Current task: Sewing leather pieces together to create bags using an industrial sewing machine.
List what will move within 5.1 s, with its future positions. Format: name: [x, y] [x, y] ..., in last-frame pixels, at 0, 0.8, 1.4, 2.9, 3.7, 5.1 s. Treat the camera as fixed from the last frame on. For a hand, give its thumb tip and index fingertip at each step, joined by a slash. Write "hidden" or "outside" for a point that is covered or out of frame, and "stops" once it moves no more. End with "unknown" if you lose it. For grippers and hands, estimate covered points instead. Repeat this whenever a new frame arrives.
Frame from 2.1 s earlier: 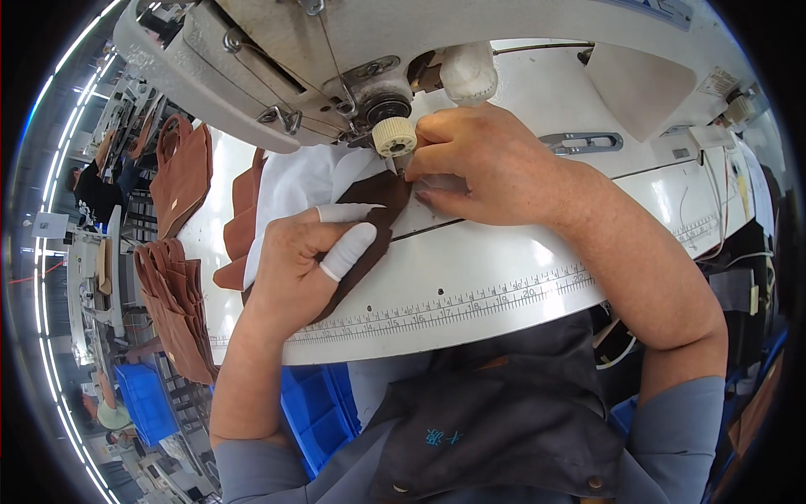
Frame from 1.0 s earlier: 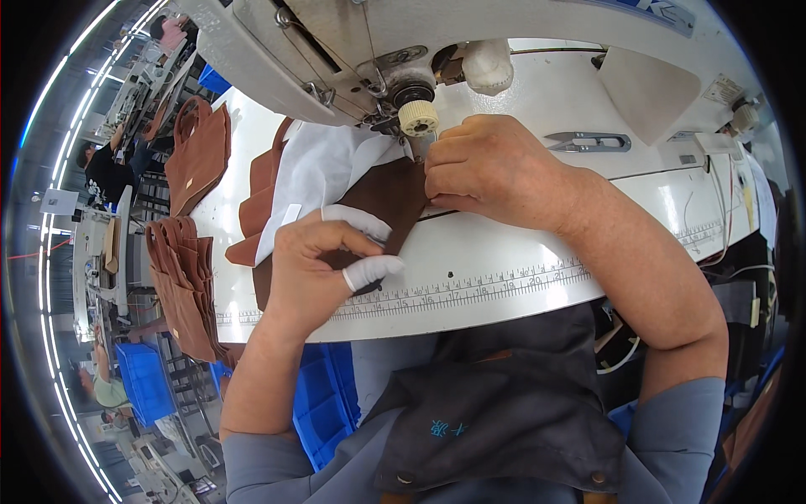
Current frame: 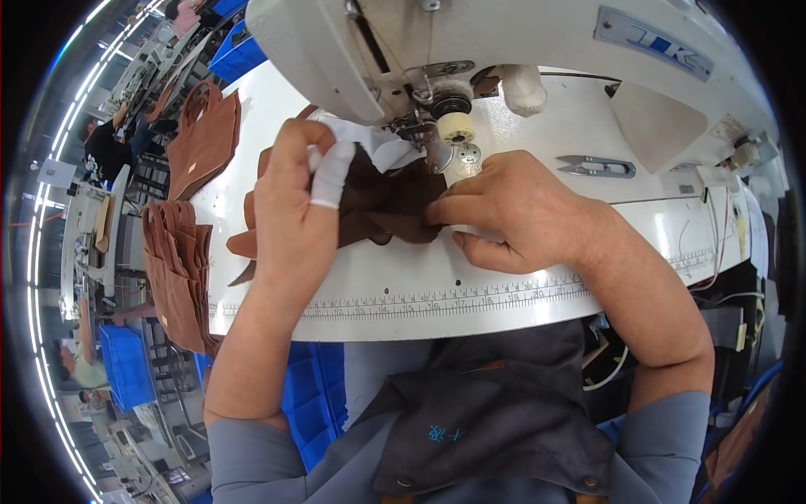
brown leather bag piece with white lining: [346, 195] [341, 208] [342, 217] [337, 201] [336, 185] [336, 176]
left hand: [347, 142]/[330, 146] [384, 178]/[403, 161] [375, 170]/[405, 153] [412, 232]/[420, 176] [409, 214]/[418, 167] [410, 202]/[417, 159]
right hand: [469, 237]/[445, 215] [454, 220]/[453, 201] [460, 208]/[462, 194] [457, 185]/[449, 171] [459, 159]/[468, 146] [474, 103]/[476, 134]

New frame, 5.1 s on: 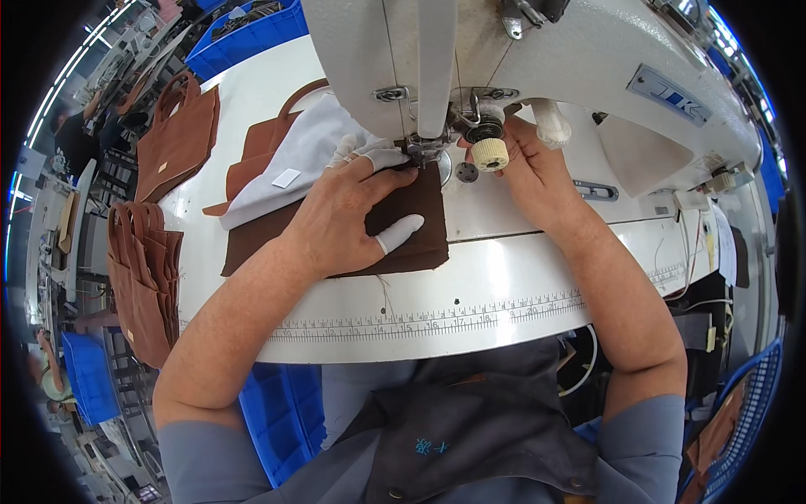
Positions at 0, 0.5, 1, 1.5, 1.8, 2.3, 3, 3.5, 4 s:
brown leather bag piece with white lining: [325, 186] [335, 156] [347, 146] [335, 130] stops
left hand: [400, 218]/[410, 174] [365, 190]/[381, 148] [348, 154]/[361, 127] [373, 205]/[398, 158] [382, 207]/[402, 158] [360, 182]/[401, 157] [368, 193]/[401, 165] [372, 183]/[395, 173] [372, 179]/[398, 172]
right hand: [482, 123]/[473, 153] [453, 171]/[455, 158] [457, 173]/[457, 146] [453, 188]/[451, 146] [454, 187]/[455, 149] [453, 198]/[445, 173] [454, 203]/[448, 169] [452, 202]/[440, 164] [445, 192]/[439, 164]

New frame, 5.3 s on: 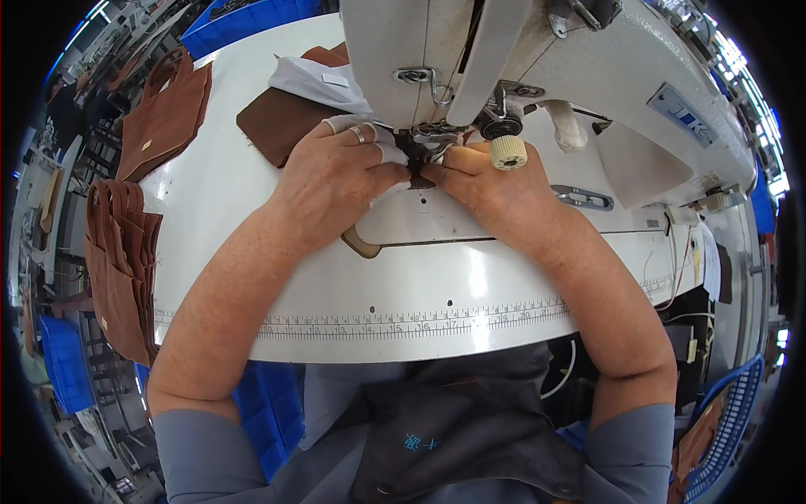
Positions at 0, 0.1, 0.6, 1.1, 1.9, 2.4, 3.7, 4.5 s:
brown leather bag piece with white lining: [327, 111] [327, 110] [328, 110] [327, 112] [324, 110] [309, 99] [271, 43] [336, 329]
left hand: [378, 177]/[397, 168] [369, 183]/[398, 170] [362, 182]/[403, 171] [360, 175]/[402, 162] [359, 153]/[375, 111] [339, 138]/[357, 114] [209, 38]/[206, 50] [296, 426]/[288, 429]
right hand: [449, 185]/[436, 175] [450, 187]/[436, 176] [447, 189]/[441, 182] [449, 188]/[437, 172] [453, 184]/[444, 169] [453, 181]/[442, 166] [461, 174]/[452, 164] [439, 266]/[424, 225]

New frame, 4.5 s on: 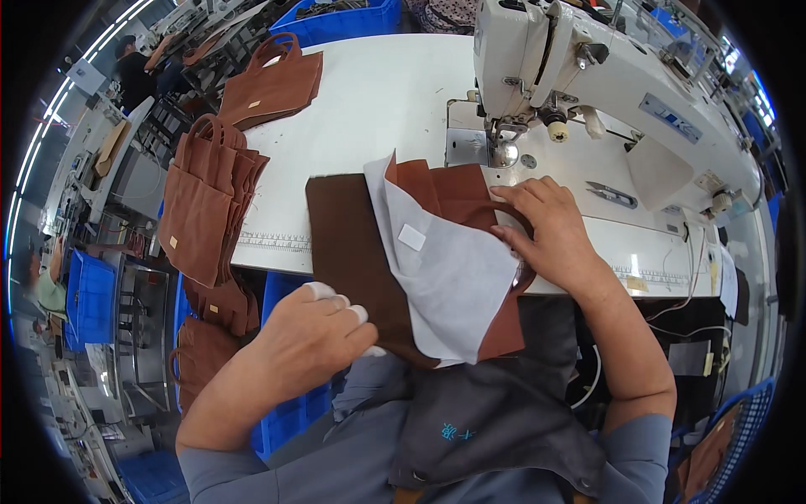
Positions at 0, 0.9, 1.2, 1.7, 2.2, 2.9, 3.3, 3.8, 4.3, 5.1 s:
brown leather bag piece with white lining: [422, 258] [433, 275] [440, 279] [450, 284] [453, 295] [521, 297] [503, 313] [484, 303] [462, 298] [447, 290]
left hand: [361, 347]/[354, 347] [376, 209]/[375, 186] [381, 208]/[382, 181] [429, 205]/[405, 169] [436, 213]/[421, 205] [516, 264]/[500, 254] [483, 293]/[474, 281] [466, 285]/[468, 269] [439, 279]/[422, 264] [435, 270]/[422, 238]
right hand: [503, 228]/[496, 193] [443, 214]/[476, 219] [520, 283]/[544, 295] [432, 189]/[440, 167] [464, 205]/[479, 194] [557, 281]/[574, 259] [522, 304]/[540, 292] [495, 282]/[505, 287] [477, 280]/[492, 285] [463, 276]/[480, 279]

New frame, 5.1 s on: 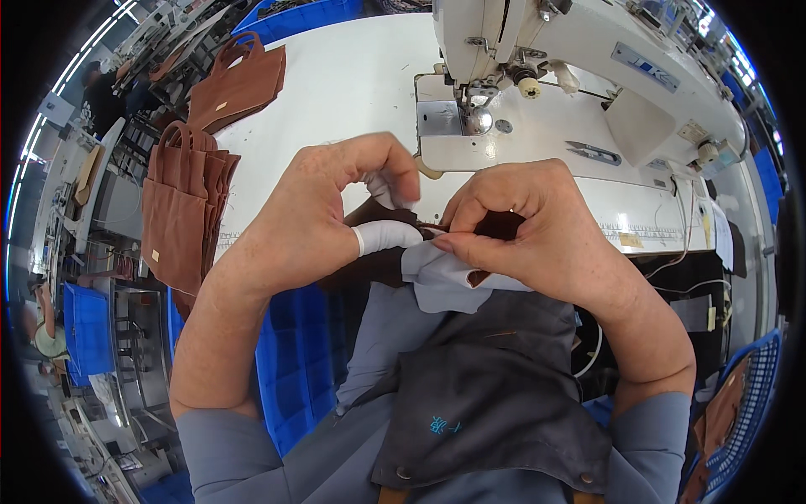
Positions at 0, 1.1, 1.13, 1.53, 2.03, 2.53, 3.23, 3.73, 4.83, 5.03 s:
brown leather bag piece with white lining: [431, 262] [430, 255] [430, 255] [443, 244] [472, 246] [475, 234] [478, 220] [481, 215] stops
left hand: [416, 242]/[398, 210] [409, 240]/[412, 216] [409, 239]/[413, 215] [438, 216]/[436, 197] [470, 161]/[466, 148] [459, 146]/[460, 126] [458, 169]/[468, 142] [464, 164]/[472, 137] [454, 162]/[472, 137] [453, 162]/[472, 137]
right hand: [447, 245]/[466, 247] [448, 230]/[469, 232] [448, 229]/[470, 231] [475, 207]/[480, 210] [496, 150]/[493, 149] [493, 148]/[496, 148] [495, 141]/[504, 140] [496, 134]/[500, 129] [492, 132]/[503, 126] [503, 112]/[509, 123]

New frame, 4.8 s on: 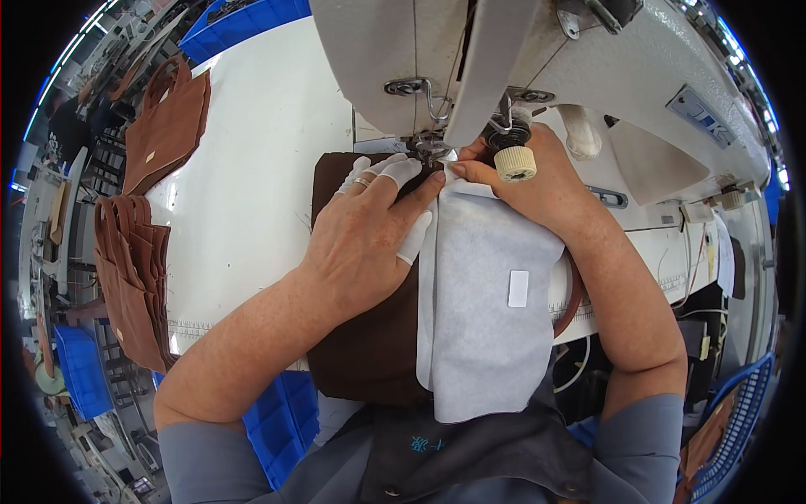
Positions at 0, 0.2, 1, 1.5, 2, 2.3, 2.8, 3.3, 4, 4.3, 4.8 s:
brown leather bag piece with white lining: [441, 285] [439, 285] [442, 294] [443, 291] [438, 281] [436, 277] [410, 276] [332, 213] [331, 214] [336, 220] [334, 220]
left hand: [409, 220]/[432, 184] [408, 221]/[433, 183] [406, 232]/[433, 194] [409, 230]/[435, 189] [400, 216]/[432, 178] [396, 218]/[430, 179] [385, 204]/[431, 178] [353, 225]/[415, 185] [352, 236]/[410, 201] [369, 205]/[393, 178] [372, 209]/[393, 179]
right hand: [461, 168]/[476, 156] [475, 146]/[484, 154] [512, 101]/[478, 146] [461, 178]/[480, 166] [465, 161]/[482, 159] [466, 159]/[481, 157] [467, 173]/[481, 173] [445, 205]/[451, 198] [459, 205]/[456, 188] [448, 216]/[445, 191] [435, 230]/[457, 213]

